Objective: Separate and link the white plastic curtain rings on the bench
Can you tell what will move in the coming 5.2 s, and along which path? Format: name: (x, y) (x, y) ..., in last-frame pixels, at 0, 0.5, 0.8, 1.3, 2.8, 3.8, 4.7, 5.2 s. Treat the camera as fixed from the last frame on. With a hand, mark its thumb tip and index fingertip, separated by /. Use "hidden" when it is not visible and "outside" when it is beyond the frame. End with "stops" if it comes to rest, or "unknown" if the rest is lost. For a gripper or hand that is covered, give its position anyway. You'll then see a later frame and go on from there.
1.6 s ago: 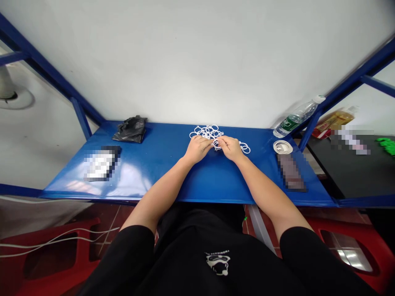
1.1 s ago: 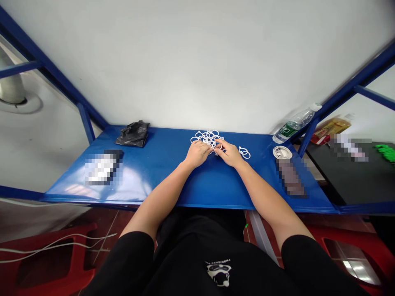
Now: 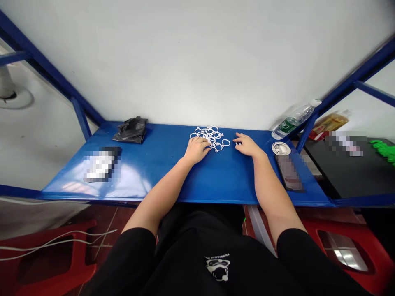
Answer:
white plastic curtain ring: hidden hidden hidden hidden (201, 142) (215, 140) (213, 146) (212, 147)
left hand: (209, 148)/(211, 145) (211, 144)/(210, 141) (214, 144)/(214, 141) (213, 143)/(213, 144) (205, 143)/(203, 139) (211, 146)/(212, 141) (213, 144)/(213, 144) (212, 145)/(213, 145)
right hand: (236, 146)/(232, 141) (227, 143)/(224, 144) (217, 142)/(214, 143) (215, 143)/(214, 143) (225, 140)/(224, 139) (220, 141)/(215, 142) (213, 144)/(213, 143) (213, 146)/(213, 144)

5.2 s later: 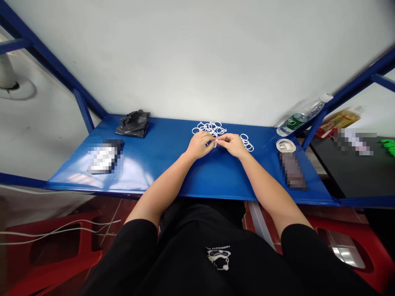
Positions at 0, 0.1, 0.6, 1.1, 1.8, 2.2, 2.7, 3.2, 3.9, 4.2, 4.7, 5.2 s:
white plastic curtain ring: (215, 142) (215, 143) (232, 133) (241, 135) (254, 138) (254, 138) (254, 138) (254, 138) hidden hidden hidden hidden
white plastic curtain ring: hidden hidden hidden hidden (218, 136) (215, 139) (215, 139) (216, 141) (247, 133) hidden hidden hidden
white plastic curtain ring: hidden hidden hidden hidden hidden hidden hidden hidden (197, 142) (197, 137) (213, 142) (215, 143)
left hand: (215, 140)/(216, 141) (215, 140)/(216, 141) (209, 135)/(210, 135) (209, 141)/(208, 136) (216, 142)/(215, 143) (217, 141)/(216, 138) (216, 140)/(216, 140) (216, 138)/(216, 140) (203, 146)/(200, 133) (202, 143)/(199, 127) (217, 145)/(216, 137) (215, 144)/(218, 141)
right hand: (216, 142)/(216, 140) (215, 142)/(216, 141) (226, 133)/(224, 132) (235, 137)/(237, 140) (221, 136)/(218, 132) (217, 139)/(214, 139) (218, 139)/(215, 139) (218, 139)/(215, 139) (246, 133)/(243, 132) (239, 135)/(239, 135) (217, 143)/(213, 141) (217, 143)/(214, 144)

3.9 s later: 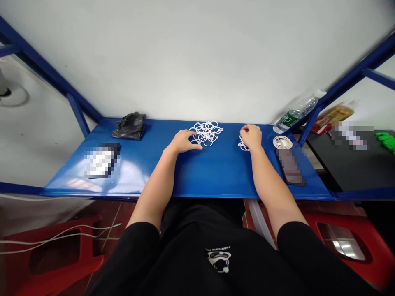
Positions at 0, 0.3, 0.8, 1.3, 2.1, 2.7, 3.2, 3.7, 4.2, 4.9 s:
white plastic curtain ring: (194, 142) (194, 138) (211, 142) (212, 143) (212, 143) (233, 133) hidden hidden hidden hidden
white plastic curtain ring: hidden hidden hidden hidden hidden hidden (194, 138) (209, 139) (211, 143) (213, 138)
left hand: (201, 146)/(197, 133) (200, 143)/(196, 127) (214, 145)/(213, 137) (213, 143)/(215, 141) (212, 140)/(214, 140) (203, 132)/(203, 134) (199, 144)/(198, 136) (209, 138)/(210, 134) (212, 144)/(215, 136) (212, 139)/(214, 137)
right hand: (243, 131)/(240, 131) (236, 134)/(236, 134) (214, 143)/(210, 141) (214, 142)/(211, 143) (213, 141)/(210, 140) (234, 131)/(231, 127) (241, 132)/(236, 129) (213, 141)/(209, 142) (215, 141)/(213, 144) (214, 141)/(211, 140)

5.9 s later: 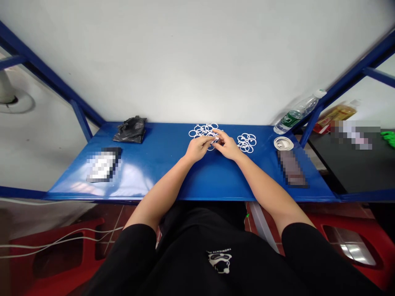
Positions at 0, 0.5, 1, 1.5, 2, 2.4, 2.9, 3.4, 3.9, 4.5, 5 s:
white plastic curtain ring: (215, 139) (242, 135) (240, 135) hidden hidden hidden hidden hidden hidden hidden hidden
white plastic curtain ring: hidden hidden hidden (202, 142) (200, 140) (215, 139) (217, 140) (215, 148) (218, 148) (218, 149) (232, 144)
left hand: (211, 141)/(215, 140) (204, 140)/(203, 138) (207, 145)/(203, 140) (206, 145)/(204, 141) (204, 136)/(202, 137) (214, 143)/(213, 146) (217, 146)/(217, 143) (212, 142)/(214, 143) (215, 145)/(215, 145) (215, 145)/(212, 144) (201, 138)/(197, 135)
right hand: (214, 143)/(210, 134) (246, 132)/(238, 129) (240, 131)/(236, 131) (232, 138)/(236, 139) (221, 137)/(222, 138) (216, 137)/(216, 138) (218, 137)/(216, 139) (215, 144)/(213, 146) (216, 144)/(214, 146) (215, 145)/(213, 148) (232, 140)/(231, 140)

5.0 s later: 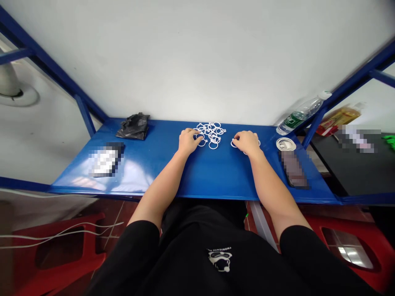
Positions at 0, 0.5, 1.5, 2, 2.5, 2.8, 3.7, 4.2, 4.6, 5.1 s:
white plastic curtain ring: (201, 142) (202, 141) (216, 142) (216, 143) (222, 141) (228, 138) hidden hidden hidden hidden
left hand: (203, 136)/(200, 133) (205, 142)/(205, 141) (217, 146)/(219, 136) (214, 142)/(216, 140) (212, 140)/(213, 139) (212, 144)/(213, 142) (207, 142)/(207, 139) (209, 141)/(208, 135) (213, 140)/(216, 140) (214, 141)/(213, 142)
right hand: (234, 139)/(234, 140) (222, 139)/(221, 139) (218, 140)/(215, 144) (217, 140)/(214, 142) (223, 136)/(222, 140) (230, 133)/(228, 137) (220, 143)/(216, 144) (219, 143)/(216, 142) (215, 146)/(211, 147) (216, 142)/(214, 143)

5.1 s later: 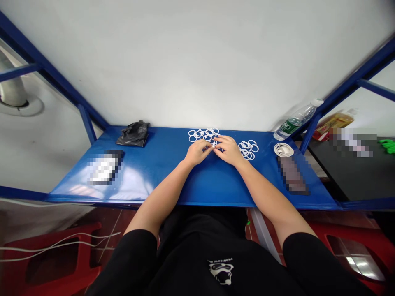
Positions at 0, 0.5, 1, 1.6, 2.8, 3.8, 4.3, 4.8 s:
white plastic curtain ring: (214, 146) (214, 148) (214, 149) (222, 147) hidden hidden hidden hidden

